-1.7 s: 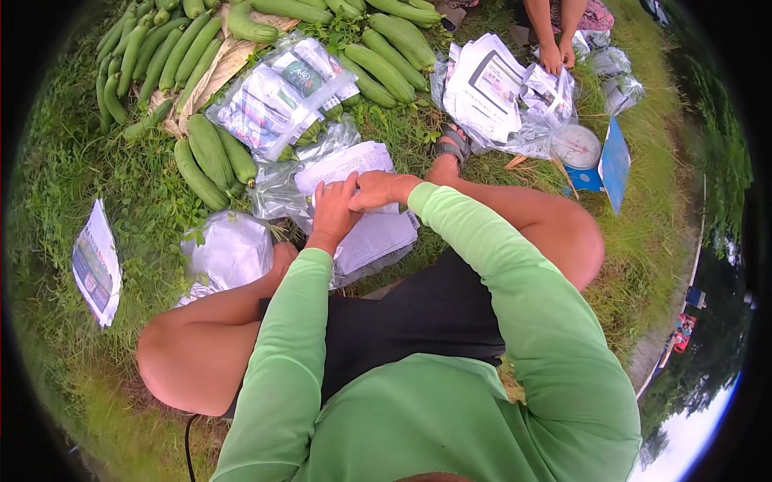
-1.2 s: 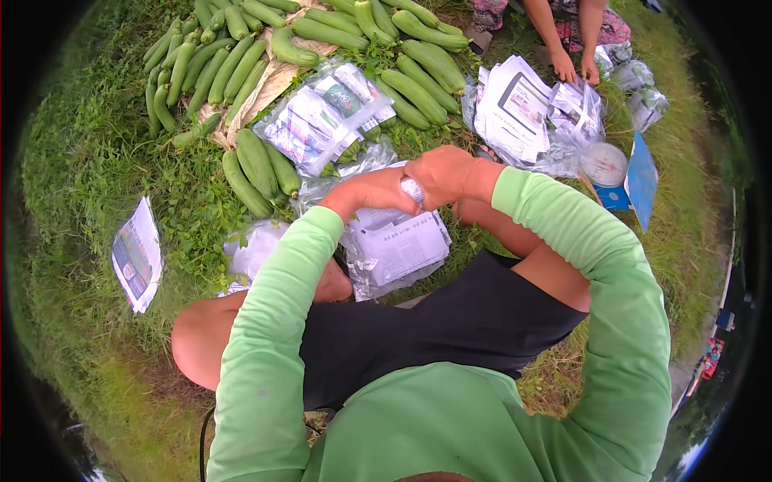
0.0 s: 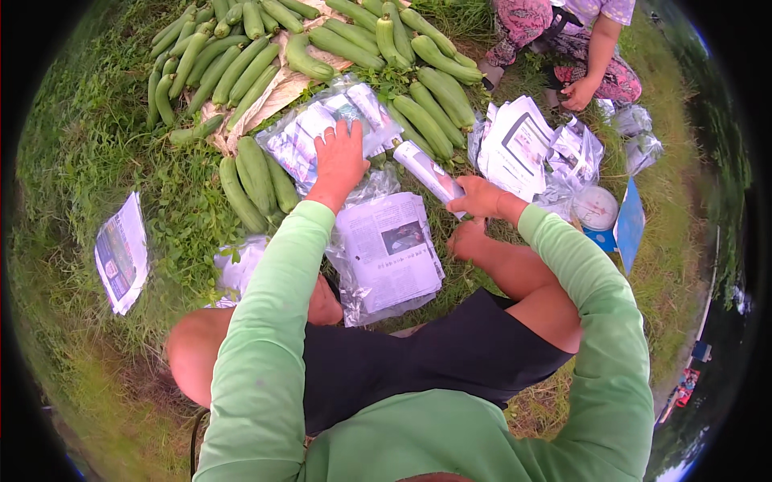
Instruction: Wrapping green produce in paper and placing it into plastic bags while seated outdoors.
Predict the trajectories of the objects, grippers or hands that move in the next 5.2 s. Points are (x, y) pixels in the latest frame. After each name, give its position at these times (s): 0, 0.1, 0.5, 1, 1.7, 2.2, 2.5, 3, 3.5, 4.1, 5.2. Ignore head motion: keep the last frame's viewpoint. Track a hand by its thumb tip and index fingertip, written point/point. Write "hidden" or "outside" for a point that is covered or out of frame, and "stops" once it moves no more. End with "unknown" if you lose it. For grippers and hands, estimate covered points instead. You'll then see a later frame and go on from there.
green gourd: (255, 175) (255, 175) (255, 175) (255, 175) (250, 165) (410, 204) (394, 246) (394, 247) (390, 248) (389, 246) (414, 259)
newspaper sheet: (388, 249) (388, 249) (388, 249) (388, 249) (388, 249) (388, 249) (388, 249) (385, 251) (381, 242) (386, 239) (404, 259)
left hand: (367, 149)/(359, 123) (358, 156)/(347, 137) (369, 146)/(369, 133) (320, 136)/(306, 131) (264, 173)/(250, 176) (405, 236)/(398, 205) (380, 267)/(378, 244) (377, 268)/(377, 245) (384, 265)/(384, 245) (387, 253)/(381, 248) (438, 267)/(445, 240)
right hand: (448, 208)/(457, 195) (436, 207)/(444, 194) (370, 159)/(374, 146) (376, 162)/(385, 144) (411, 210)/(409, 206) (424, 249)/(422, 244) (425, 290)/(415, 276) (413, 274)/(418, 274) (411, 252)/(413, 249) (400, 247)/(398, 242) (446, 254)/(433, 232)

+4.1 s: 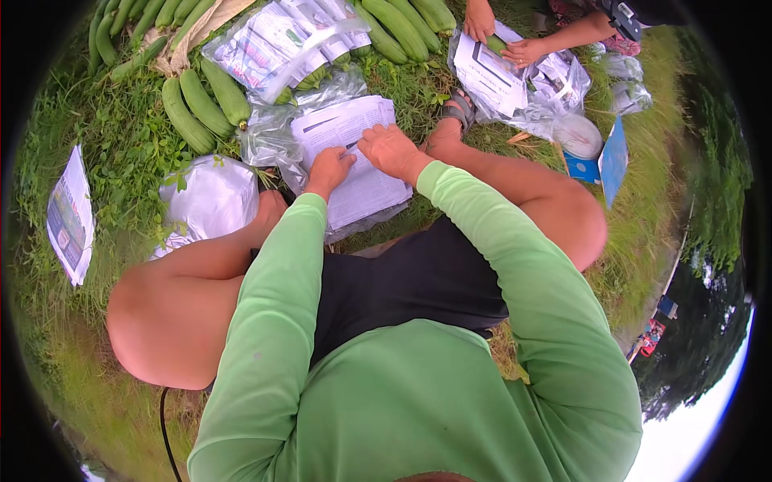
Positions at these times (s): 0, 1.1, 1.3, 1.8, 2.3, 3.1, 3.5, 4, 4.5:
green gourd: (357, 152) (392, 163) (439, 133) (385, 85) (383, 72) hidden hidden hidden hidden
newspaper sheet: (353, 145) (375, 163) (430, 132) (383, 87) (385, 73) hidden hidden hidden hidden
left hand: (355, 160)/(347, 156) (416, 171)/(424, 141) (438, 149)/(430, 100) (385, 75)/(386, 66) (317, 52)/(291, 52) (282, 86)/(274, 80) (282, 80)/(275, 81) (254, 96)/(222, 105) (218, 91)/(224, 92)
right hand: (370, 152)/(366, 147) (426, 157)/(410, 132) (443, 160)/(437, 134) (396, 132)/(414, 98) (402, 106)/(406, 101) (282, 86)/(297, 79) (274, 72)/(288, 57) (315, 99)/(314, 88) (379, 210)/(355, 184)

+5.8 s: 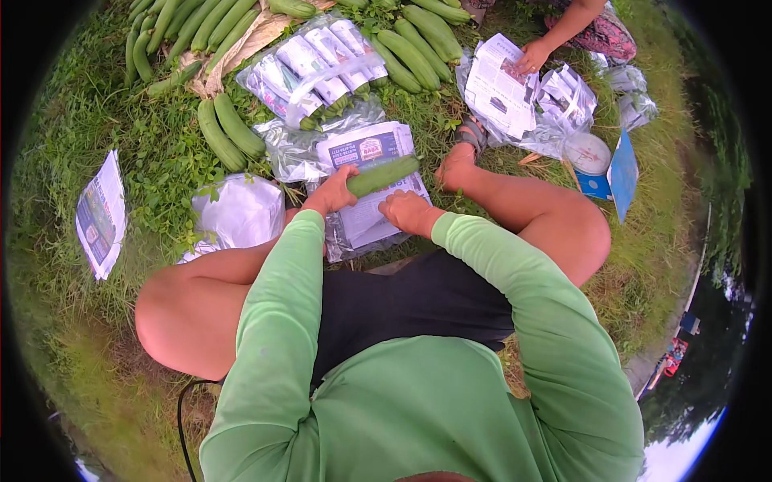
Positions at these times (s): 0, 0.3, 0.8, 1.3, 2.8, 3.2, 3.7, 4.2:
newspaper sheet: (376, 186) (370, 189) (371, 187) (373, 188) (373, 188) (373, 184) (374, 174) (371, 168)
left hand: (354, 202)/(357, 172) (357, 203)/(363, 177) (373, 229)/(370, 217) (359, 197)/(364, 191) (374, 221)/(372, 217) (375, 216)/(372, 210) (376, 212)/(367, 209) (356, 203)/(356, 177)
right hand: (389, 213)/(389, 211) (393, 205)/(390, 204) (399, 205)/(397, 207) (398, 220)/(397, 214) (400, 208)/(398, 203) (395, 204)/(394, 199) stops

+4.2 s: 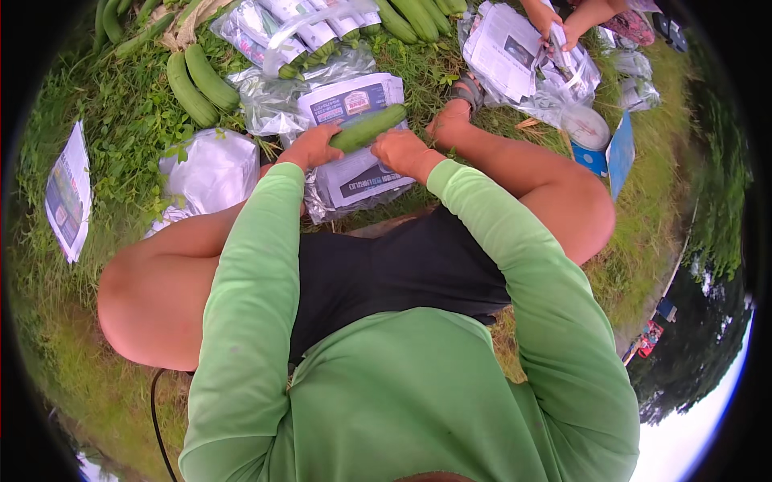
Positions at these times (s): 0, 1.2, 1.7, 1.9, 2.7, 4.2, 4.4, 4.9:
green gourd: (367, 129) (352, 144) (353, 128) (425, 118) (369, 109) hidden hidden hidden
newspaper sheet: (358, 118) (351, 126) (349, 121) (423, 116) (373, 109) outside outside outside
clear plastic bag of wrapped gourds: (296, 28) (296, 28) (296, 28) (296, 28) (296, 28) (282, 12) (305, 5) (295, 16)
left hand: (339, 155)/(340, 127) (351, 143)/(340, 144) (364, 141)/(366, 96) (405, 120)/(415, 64) (394, 135)/(412, 116) (355, 3)/outside (380, 10)/(376, 10) (193, 89)/(174, 105)
right hand: (380, 154)/(379, 154) (364, 144)/(361, 137) (369, 141)/(371, 125) (411, 120)/(408, 108) (447, 111)/(428, 61) (349, 20)/(365, 13) (371, 19)/(384, 11) (408, 66)/(412, 58)

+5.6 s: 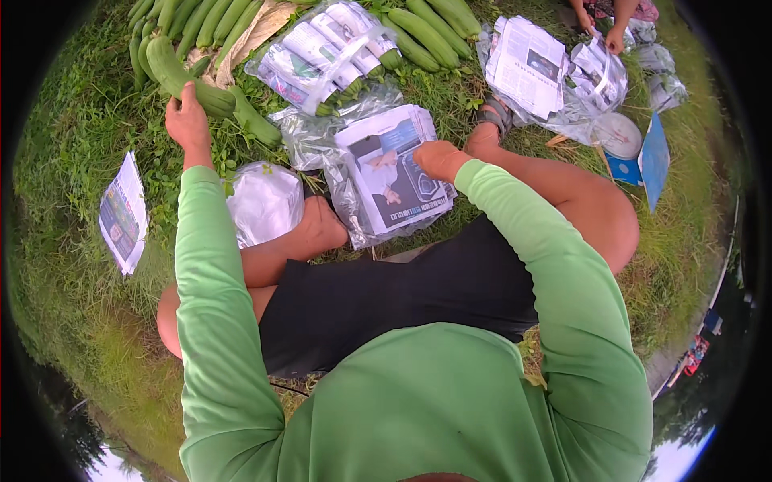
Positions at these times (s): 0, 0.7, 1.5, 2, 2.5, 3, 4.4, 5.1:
green gourd: (185, 84) (400, 168) (387, 167) (396, 175) (400, 172) (393, 165) (448, 129) (408, 56)
newspaper sheet: (394, 169) (394, 169) (394, 169) (394, 166) (395, 157) (390, 154) (454, 129) (414, 62)
left hand: (190, 85)/(192, 91) (404, 181)/(390, 162) (384, 179)/(378, 163) (396, 181)/(394, 168) (407, 174)/(401, 173) (381, 167)/(374, 160) (438, 161)/(441, 134) (437, 49)/(442, 56)
right hand: (423, 163)/(423, 162) (418, 214)/(420, 214) (405, 200)/(411, 200) (423, 194)/(421, 186) (421, 171)/(421, 165) (396, 179)/(394, 173) (480, 135)/(477, 115) (448, 129)/(464, 77)

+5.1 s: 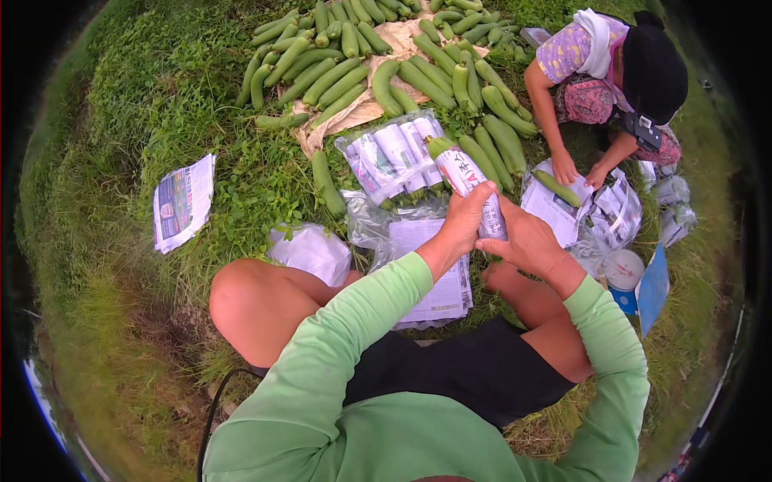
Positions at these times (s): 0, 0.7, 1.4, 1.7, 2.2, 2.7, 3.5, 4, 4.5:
green gourd: (468, 184) (491, 209) (434, 145) (432, 150) stops
green gourd: (326, 184) (326, 184) (326, 184) (326, 184) (321, 180) (309, 173) (451, 238) (432, 269) (428, 267)
newspaper sheet: (472, 190) (492, 210) (431, 141) stops
left hand: (489, 184)/(491, 189) (435, 176)/(420, 144) (436, 167)/(439, 155) (432, 172)/(428, 162) (339, 185)/(317, 184) (322, 176)/(310, 182) (456, 254)/(445, 239) (423, 286)/(419, 269) (421, 285)/(414, 266)
right hand: (482, 245)/(502, 209) (499, 238)/(511, 232) (437, 167)/(447, 164) (437, 169)/(447, 164) (470, 212)/(475, 206) (442, 265)/(441, 258) (461, 281)/(460, 280) (435, 322)/(437, 300) (437, 305)/(437, 300)

